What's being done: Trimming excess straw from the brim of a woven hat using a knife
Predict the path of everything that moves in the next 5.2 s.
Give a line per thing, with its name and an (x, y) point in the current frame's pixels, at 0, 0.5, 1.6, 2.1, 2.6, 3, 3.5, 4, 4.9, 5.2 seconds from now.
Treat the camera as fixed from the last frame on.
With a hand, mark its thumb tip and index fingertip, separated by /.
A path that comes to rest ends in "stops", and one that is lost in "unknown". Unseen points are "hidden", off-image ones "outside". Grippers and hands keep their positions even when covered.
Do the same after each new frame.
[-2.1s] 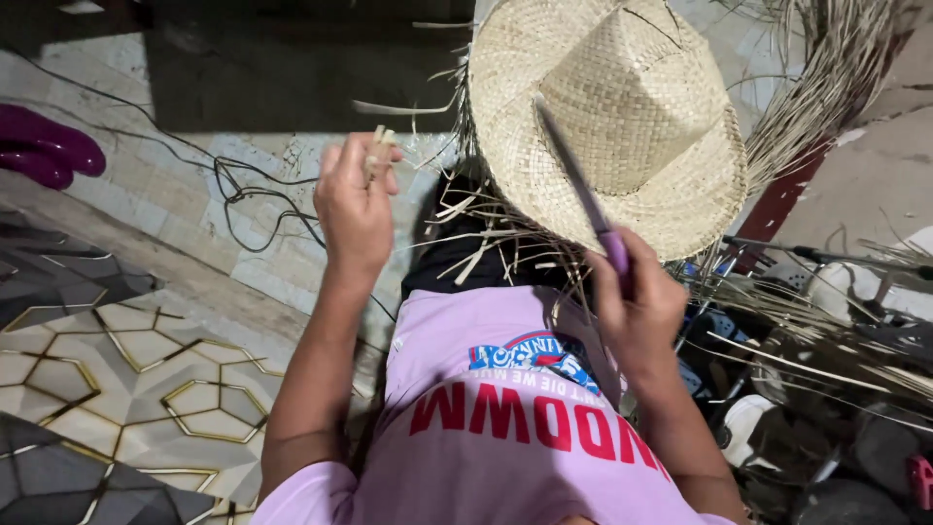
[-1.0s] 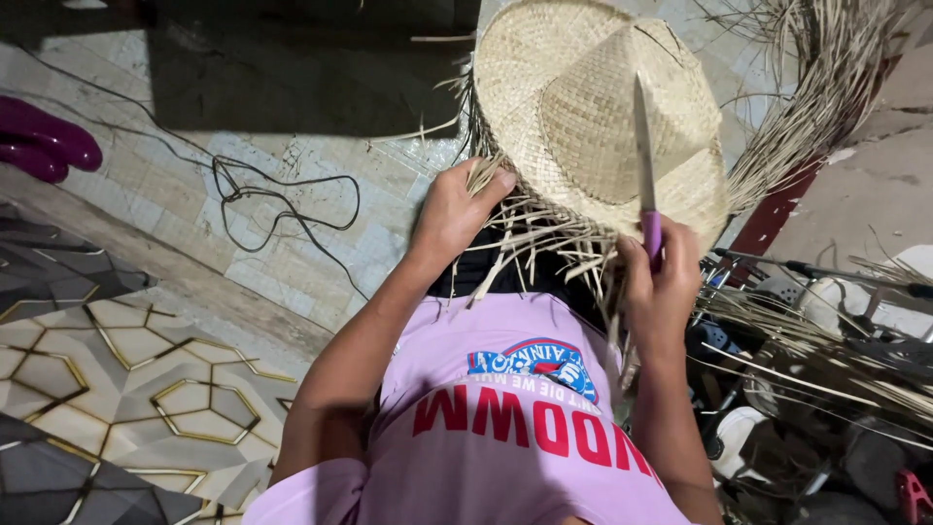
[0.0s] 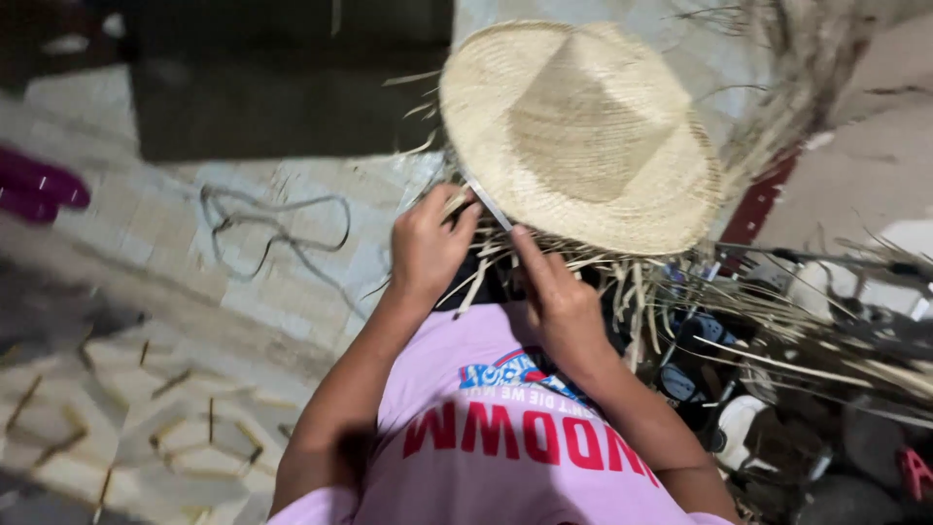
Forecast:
woven straw hat: (580, 136) (626, 145) (613, 151) (606, 145) (575, 139) stops
purple-handled knife: (504, 222) (517, 230) (501, 244) (487, 241) (578, 208) (567, 210) (580, 212) (574, 218) (676, 171) (653, 155)
bunch of straw trimmings: (458, 203) (469, 212) (458, 218) (441, 202) (310, 96) outside hidden hidden hidden hidden
single thin straw strand: hidden hidden hidden hidden hidden hidden hidden outside (595, 163) (604, 172)
left hand: (476, 212)/(468, 201) (479, 212)/(477, 201) (463, 233)/(455, 214) (448, 216)/(439, 197) (285, 55)/(285, 70) outside outside (345, 2)/(348, 3) (592, 156)/(590, 147) (593, 166)/(585, 157)
right hand: (529, 281)/(514, 231) (538, 287)/(529, 234) (525, 292)/(505, 246) (516, 293)/(496, 251) (586, 267)/(603, 229) (578, 261)/(593, 226) (588, 261)/(606, 225) (585, 267)/(601, 231) (622, 211)/(619, 176) (614, 196)/(604, 184)

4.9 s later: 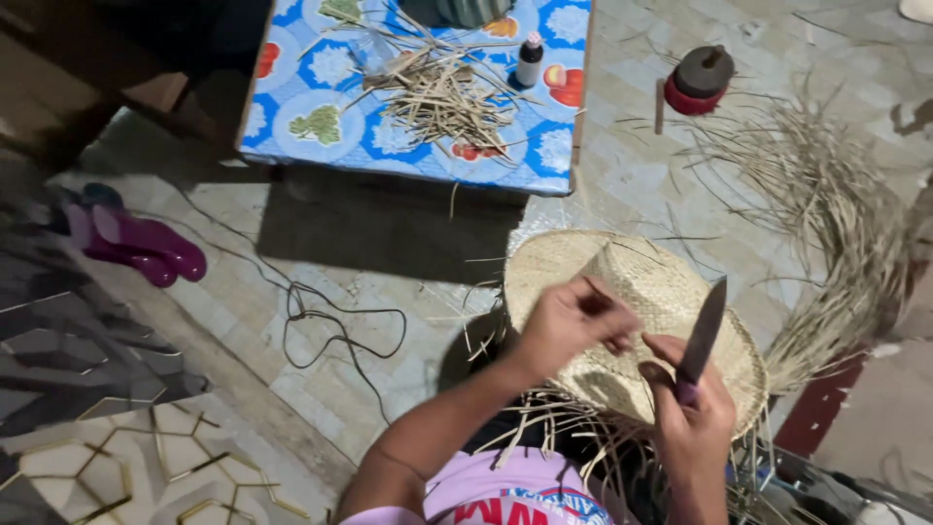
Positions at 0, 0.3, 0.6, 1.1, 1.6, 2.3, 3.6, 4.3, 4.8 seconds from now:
woven straw hat: (636, 332) (636, 332) (636, 332) (636, 332) (636, 332) (611, 306) (599, 307) stops
purple-handled knife: (698, 350) (680, 330) (671, 321) (743, 346) (785, 348) (734, 360) (612, 348) (588, 344) (588, 353)
single thin straw strand: (630, 330) (636, 335) (604, 302) (616, 292) hidden hidden hidden hidden hidden
left hand: (628, 324)/(627, 315) (627, 329)/(622, 321) (555, 255)/(550, 248) (504, 234)/(493, 234) (369, 177)/(371, 176) (439, 182)/(445, 169) (523, 340)/(510, 345) (513, 350)/(507, 310) (522, 359)/(518, 346)
right hand: (648, 372)/(649, 342) (642, 356)/(634, 343) (650, 351)/(639, 358) (732, 349)/(730, 349) (746, 357)/(743, 358) (707, 359)/(738, 355) (609, 389)/(612, 370) (586, 388)/(592, 368) (589, 393)/(596, 373)

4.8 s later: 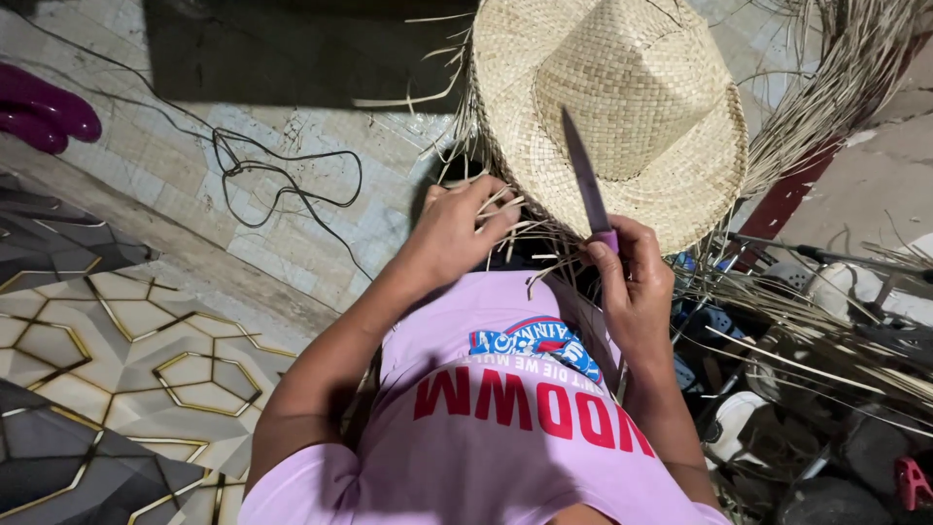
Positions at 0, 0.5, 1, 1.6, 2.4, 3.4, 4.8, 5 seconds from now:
purple-handled knife: (592, 197) (548, 225) (539, 234) (502, 217) (514, 219) (644, 179) (547, 234) (544, 232)
left hand: (513, 216)/(508, 201) (509, 212)/(506, 220) (500, 223)/(498, 231) (493, 224)/(494, 236) (506, 225)/(505, 234) (501, 172)/(513, 182) (495, 228)/(497, 239) (496, 228)/(498, 239)
right hand: (595, 243)/(603, 219) (567, 275)/(561, 234) (568, 280)/(550, 248) (537, 257)/(511, 225) (557, 271)/(528, 230) (630, 221)/(651, 214) (579, 269)/(562, 251) (582, 264)/(561, 249)

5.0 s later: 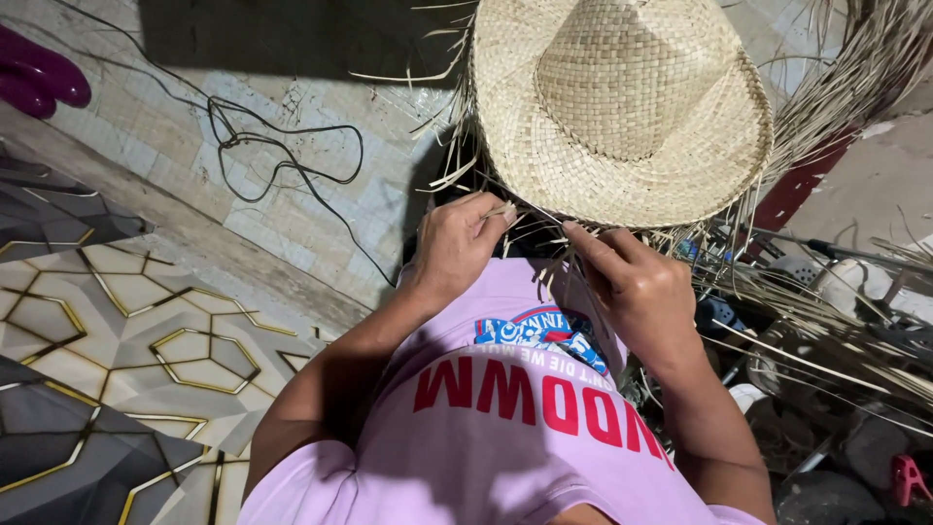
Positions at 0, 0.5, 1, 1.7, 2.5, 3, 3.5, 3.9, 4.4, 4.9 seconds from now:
purple-handled knife: (554, 220) (598, 200) (638, 179) (584, 199) (539, 218) (519, 211) (522, 207) (620, 196) (598, 200) (594, 190)
bunch of straw trimmings: (501, 213) (481, 166) (487, 168) (503, 201) (499, 220) (512, 228) (513, 221) (478, 171) (491, 155) (497, 172)
left hand: (504, 215)/(506, 227) (478, 168)/(484, 180) (500, 173)/(513, 166) (509, 204)/(511, 205) (505, 222)/(511, 228) (516, 226)/(519, 233) (521, 224)/(523, 233) (470, 175)/(479, 195) (486, 169)/(497, 170) (499, 175)/(503, 181)
right hand: (592, 253)/(571, 237) (615, 243)/(638, 204) (629, 224)/(653, 205) (592, 241)/(607, 218) (563, 258)/(547, 229) (556, 252)/(533, 219) (553, 257)/(534, 220) (621, 244)/(648, 201) (609, 240)/(622, 238) (597, 230)/(615, 227)

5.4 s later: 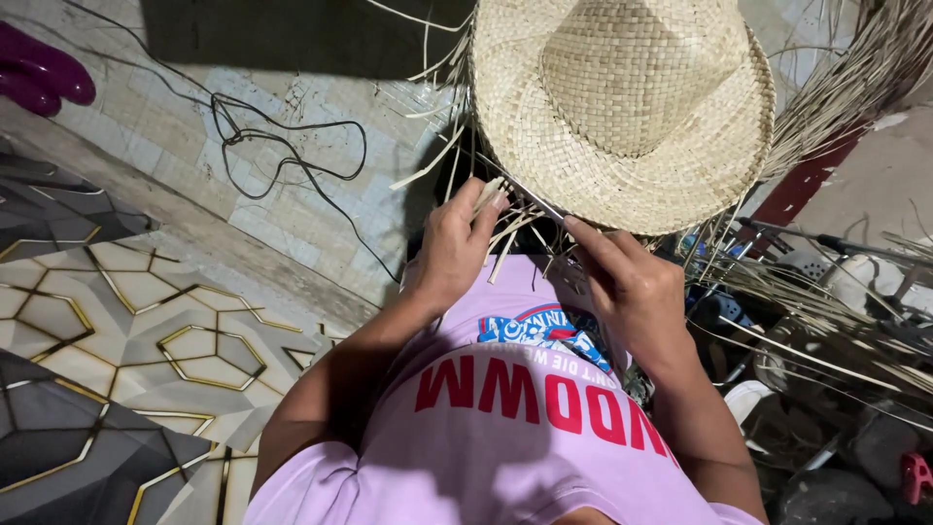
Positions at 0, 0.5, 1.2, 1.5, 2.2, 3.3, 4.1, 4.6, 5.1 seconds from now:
woven straw hat: (622, 90) (625, 91) (636, 88) (636, 88) (633, 88) (655, 87) (641, 108) stops
purple-handled knife: (551, 211) (532, 209) (579, 178) (613, 183) (585, 205) (553, 213) (596, 191) (661, 159) (672, 182)
bunch of straw trimmings: (490, 194) (497, 207) (468, 171) (494, 174) (522, 200) (525, 217) (431, 138) outside outside
left hand: (497, 199)/(501, 204) (507, 210)/(509, 216) (458, 173)/(470, 190) (491, 179)/(500, 185) (531, 197)/(537, 197) (532, 221)/(531, 203) (419, 136)/(414, 129) outside outside
right hand: (581, 254)/(568, 226) (562, 257)/(542, 221) (612, 235)/(601, 201) (640, 239)/(637, 209) (615, 251)/(606, 224) (578, 253)/(564, 220) (618, 250)/(617, 207) (668, 213)/(684, 180) (673, 233)/(696, 195)

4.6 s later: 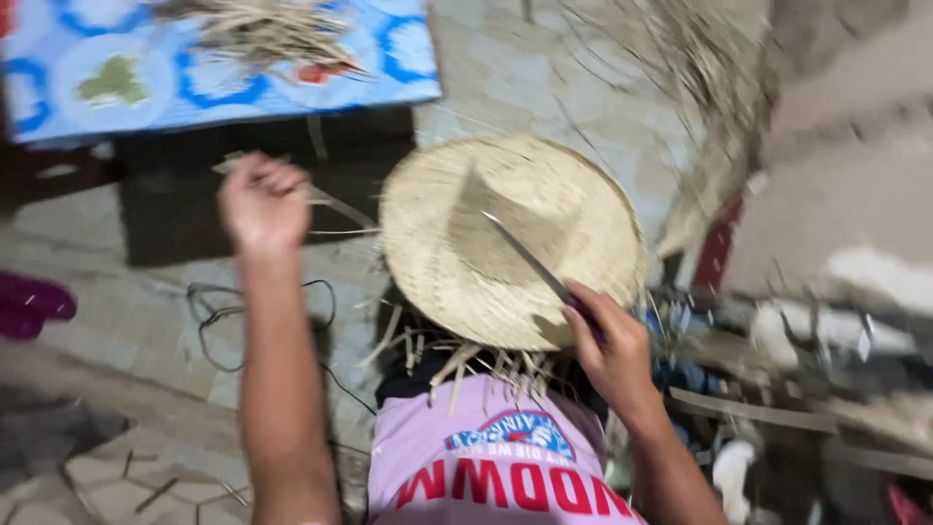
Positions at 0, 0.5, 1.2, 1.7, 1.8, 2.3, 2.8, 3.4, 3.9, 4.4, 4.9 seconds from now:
purple-handled knife: (547, 274) (568, 282) (615, 317) (620, 294) (617, 282) (602, 313) (601, 312) (535, 305) (475, 346) (470, 345) (462, 336)
bunch of straw trimmings: (277, 181) (208, 26) (279, 32) hidden hidden hidden hidden hidden hidden hidden hidden
left hand: (256, 158)/(249, 167) (157, 16)/(187, 8) (357, 226)/(352, 214) (386, 196)/(379, 181) (385, 211)/(378, 193) (421, 270)/(423, 258) (442, 305)/(446, 307) (444, 327)/(449, 331) (442, 342)/(447, 345) (440, 341)/(445, 349) (430, 345)/(437, 342)
right hand: (568, 313)/(569, 286) (584, 322)/(590, 288) (625, 350)/(609, 322) (621, 322)/(602, 306) (609, 313)/(606, 304) (600, 337)/(591, 326) (604, 345)/(603, 325) (560, 350)/(556, 319) (515, 374)/(488, 360) (517, 378)/(486, 356) (500, 367)/(477, 344)

